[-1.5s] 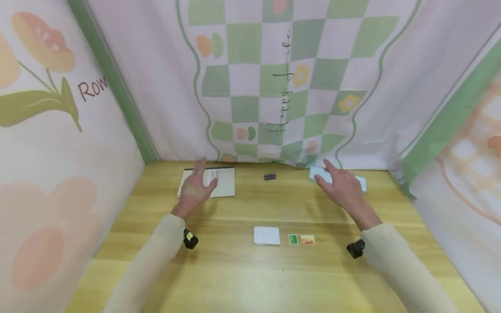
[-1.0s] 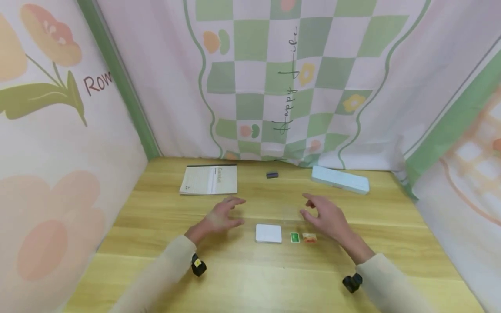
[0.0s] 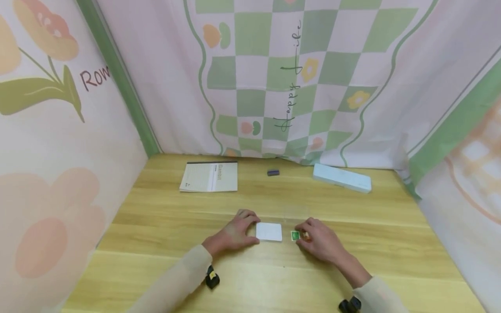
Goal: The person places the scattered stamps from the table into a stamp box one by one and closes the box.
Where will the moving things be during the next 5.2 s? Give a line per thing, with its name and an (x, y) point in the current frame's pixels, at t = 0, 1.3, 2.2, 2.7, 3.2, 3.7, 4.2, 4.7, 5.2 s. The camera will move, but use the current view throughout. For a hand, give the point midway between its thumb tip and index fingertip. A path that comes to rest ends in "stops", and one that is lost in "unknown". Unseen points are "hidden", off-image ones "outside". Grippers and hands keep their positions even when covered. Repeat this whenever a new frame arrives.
green stamp: (295, 236) (295, 237) (291, 240) (287, 238) (273, 230) (265, 229) (263, 229) stops
right hand: (307, 236) (307, 239) (301, 242) (298, 238) (286, 232) (277, 229) (275, 227) stops

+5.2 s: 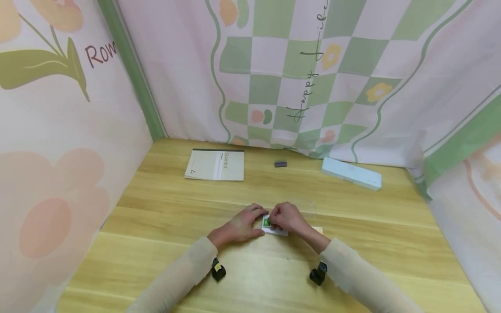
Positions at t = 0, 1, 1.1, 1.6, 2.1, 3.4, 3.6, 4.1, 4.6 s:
right hand: (281, 220) (298, 213) (307, 213) (330, 226) stops

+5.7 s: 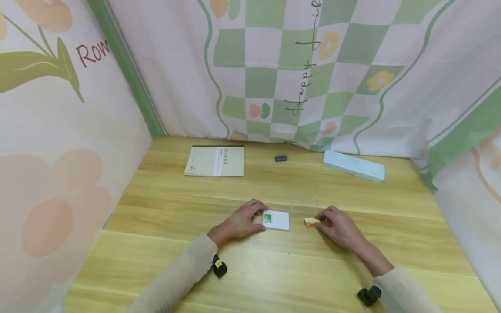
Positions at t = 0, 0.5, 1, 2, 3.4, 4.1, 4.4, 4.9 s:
orange stamp: (311, 222) (308, 223) (306, 213) (279, 219) stops
right hand: (326, 223) (323, 222) (317, 219) (294, 215) stops

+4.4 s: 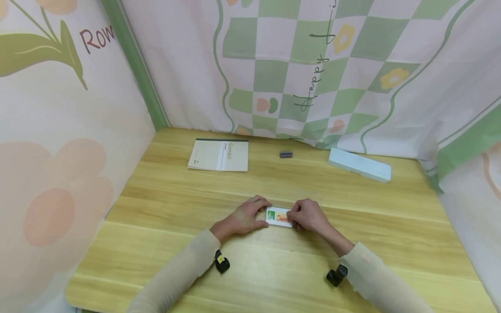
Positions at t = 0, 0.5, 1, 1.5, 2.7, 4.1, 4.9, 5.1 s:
clear plastic box lid: hidden hidden hidden hidden (304, 200) (278, 213) stops
right hand: (300, 216) (298, 214) (299, 216) (300, 215) (317, 200) (288, 216) stops

